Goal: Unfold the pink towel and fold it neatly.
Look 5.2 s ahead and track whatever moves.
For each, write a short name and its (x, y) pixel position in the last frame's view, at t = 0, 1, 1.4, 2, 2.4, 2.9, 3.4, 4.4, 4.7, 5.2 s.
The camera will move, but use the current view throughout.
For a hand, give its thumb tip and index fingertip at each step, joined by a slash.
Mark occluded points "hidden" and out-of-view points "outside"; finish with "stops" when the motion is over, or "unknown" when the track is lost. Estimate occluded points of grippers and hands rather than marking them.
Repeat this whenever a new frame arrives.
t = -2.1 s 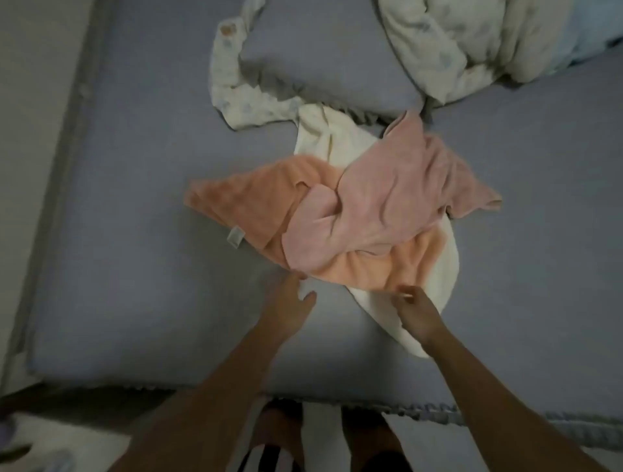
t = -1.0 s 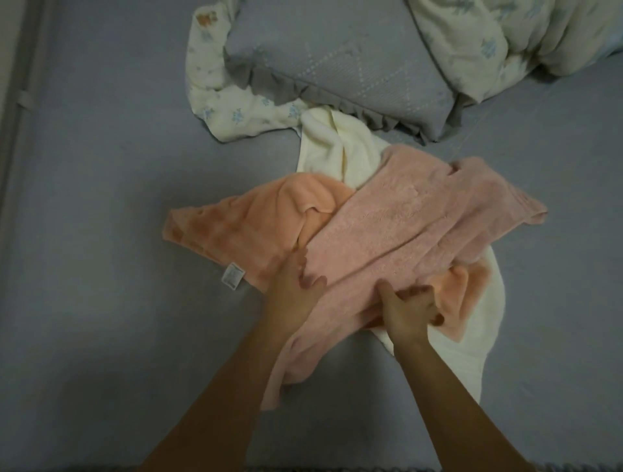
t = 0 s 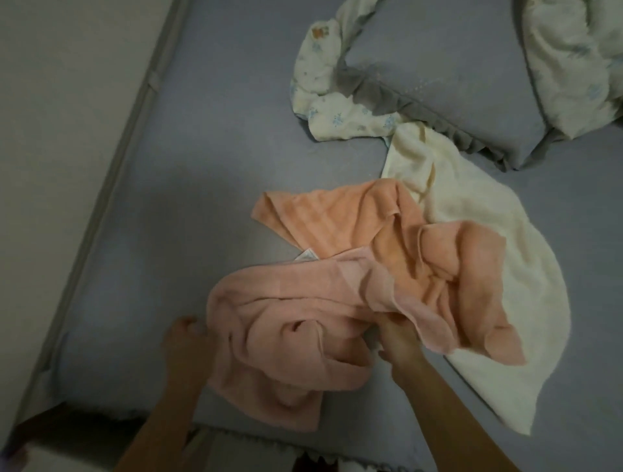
pink towel: (302, 331) (330, 307) (341, 298) (300, 303) (266, 300) (276, 305) (273, 308) (272, 269) stops
orange towel: (414, 253) (482, 244) (502, 241) stops
cream towel: (506, 224) (506, 183) (506, 173) stops

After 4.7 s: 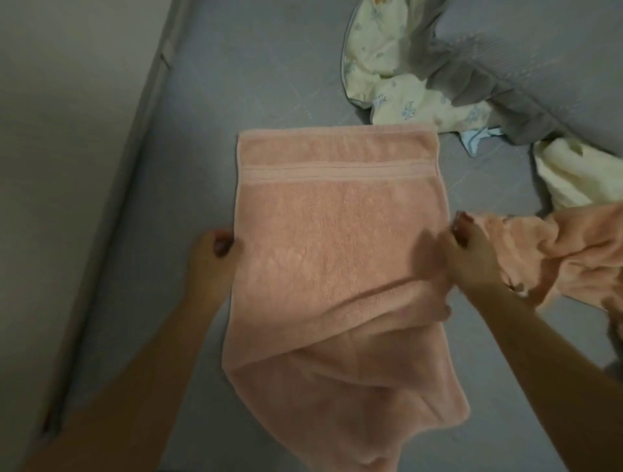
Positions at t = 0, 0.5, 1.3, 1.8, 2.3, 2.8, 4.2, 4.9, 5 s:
pink towel: (341, 292) (340, 286) (353, 330) (359, 353) (366, 315) (351, 289) (343, 231) (349, 228) (352, 236)
left hand: (240, 245)/(240, 239) (280, 423)/(278, 416) outside outside (261, 420)/(268, 387) (259, 321)/(267, 308) (254, 161)/(240, 163) (246, 330)/(247, 338) (243, 348)/(249, 355)
right hand: (445, 232)/(446, 241) (427, 388)/(435, 380) outside outside (492, 383)/(475, 363) (434, 323)/(432, 306) (433, 179)/(439, 183) (457, 319)/(457, 335) (472, 324)/(470, 336)

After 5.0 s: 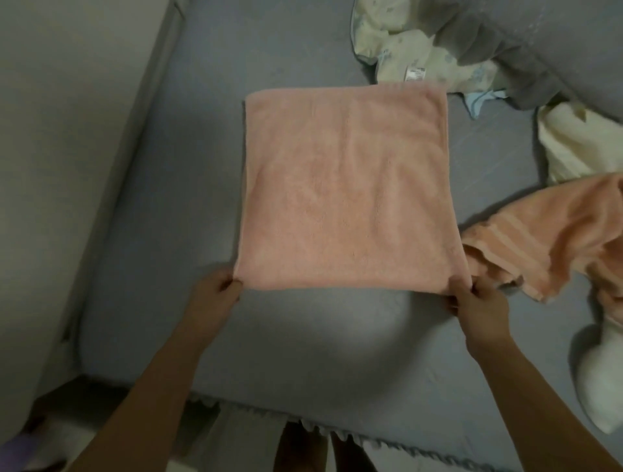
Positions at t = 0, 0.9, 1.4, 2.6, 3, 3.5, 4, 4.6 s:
pink towel: (349, 190) (345, 279) (349, 277) (341, 249) (341, 249) (346, 255) (330, 273) (329, 309)
left hand: (240, 283)/(245, 289) (241, 381)/(236, 377) (216, 286)/(219, 282) (321, 256)/(322, 216) (274, 281)/(265, 248) (277, 249)/(276, 234) (299, 352)/(296, 343) (294, 422)/(288, 402)
right hand: (454, 277)/(451, 287) (446, 379)/(442, 380) (493, 289)/(492, 293) (329, 252)/(337, 213) (411, 249)/(422, 213) (417, 261)/(421, 268) (358, 321)/(358, 315) (366, 396)/(367, 392)

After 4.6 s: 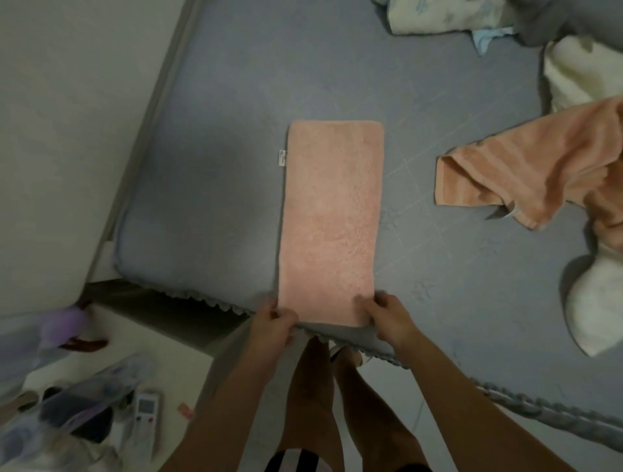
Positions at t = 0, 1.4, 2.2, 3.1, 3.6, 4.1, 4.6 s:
pink towel: (331, 222) (333, 212) (338, 207) (340, 198) (338, 201) (338, 196) (326, 217)
left hand: (295, 313)/(291, 301) (310, 224)/(308, 208) (310, 163)/(301, 159) (303, 125)/(295, 125) (304, 191)/(303, 183) (303, 198)/(298, 196) (282, 220)/(286, 233)
right hand: (358, 294)/(361, 297) (359, 191)/(355, 157) (376, 156)/(377, 154) (372, 133)/(382, 143) (360, 184)/(376, 181) (368, 205)/(378, 200) (395, 211)/(391, 224)

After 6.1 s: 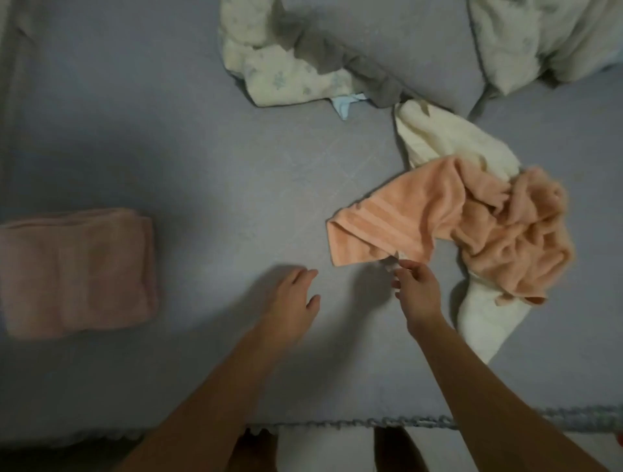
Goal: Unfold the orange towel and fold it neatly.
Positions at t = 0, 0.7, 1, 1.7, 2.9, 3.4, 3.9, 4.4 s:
orange towel: (467, 214) (499, 245) (483, 269) (472, 304) (352, 288) (351, 290) (360, 295) (355, 291)
left hand: (317, 293)/(314, 267) (435, 342)/(432, 329) (406, 299)/(419, 313) (420, 311)/(430, 295) (299, 349)/(294, 340) (269, 233)/(268, 240) (273, 240)/(270, 237) (266, 239)/(253, 229)
right hand: (396, 269)/(395, 267) (496, 237)/(472, 241) (465, 293)/(450, 279) (518, 298)/(514, 301) (438, 322)/(439, 316) (405, 246)/(409, 238) (416, 228)/(407, 237) (402, 214)/(408, 212)

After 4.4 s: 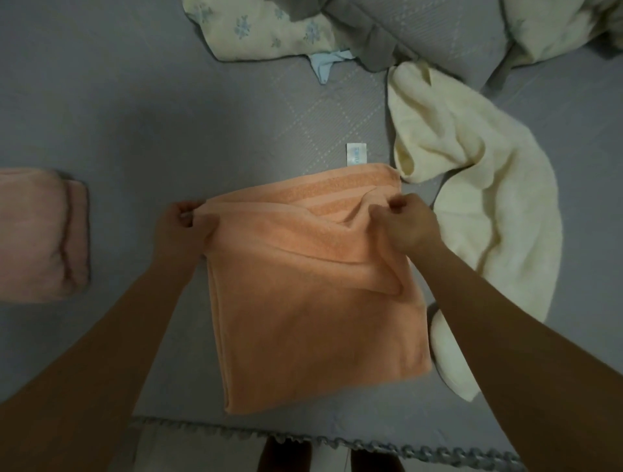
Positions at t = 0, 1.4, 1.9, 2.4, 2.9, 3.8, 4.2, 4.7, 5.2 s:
orange towel: (316, 290) (315, 276) (320, 322) (321, 319) (321, 319) (321, 316) (319, 286) (313, 283) (320, 272)
left hand: (214, 219)/(203, 207) (216, 397)/(223, 415) (243, 421)/(222, 406) (300, 340)/(276, 310) (306, 437)/(306, 389) (208, 370)/(203, 372) (224, 259)/(220, 258) (212, 272)/(203, 269) (277, 278)/(264, 244)
right hand: (377, 205)/(389, 203) (419, 365)/(420, 371) (418, 393)/(433, 364) (384, 223)/(396, 185) (372, 424)/(367, 377) (440, 333)/(435, 343) (405, 244)/(420, 238) (405, 271)/(414, 281) (294, 297)/(293, 258)

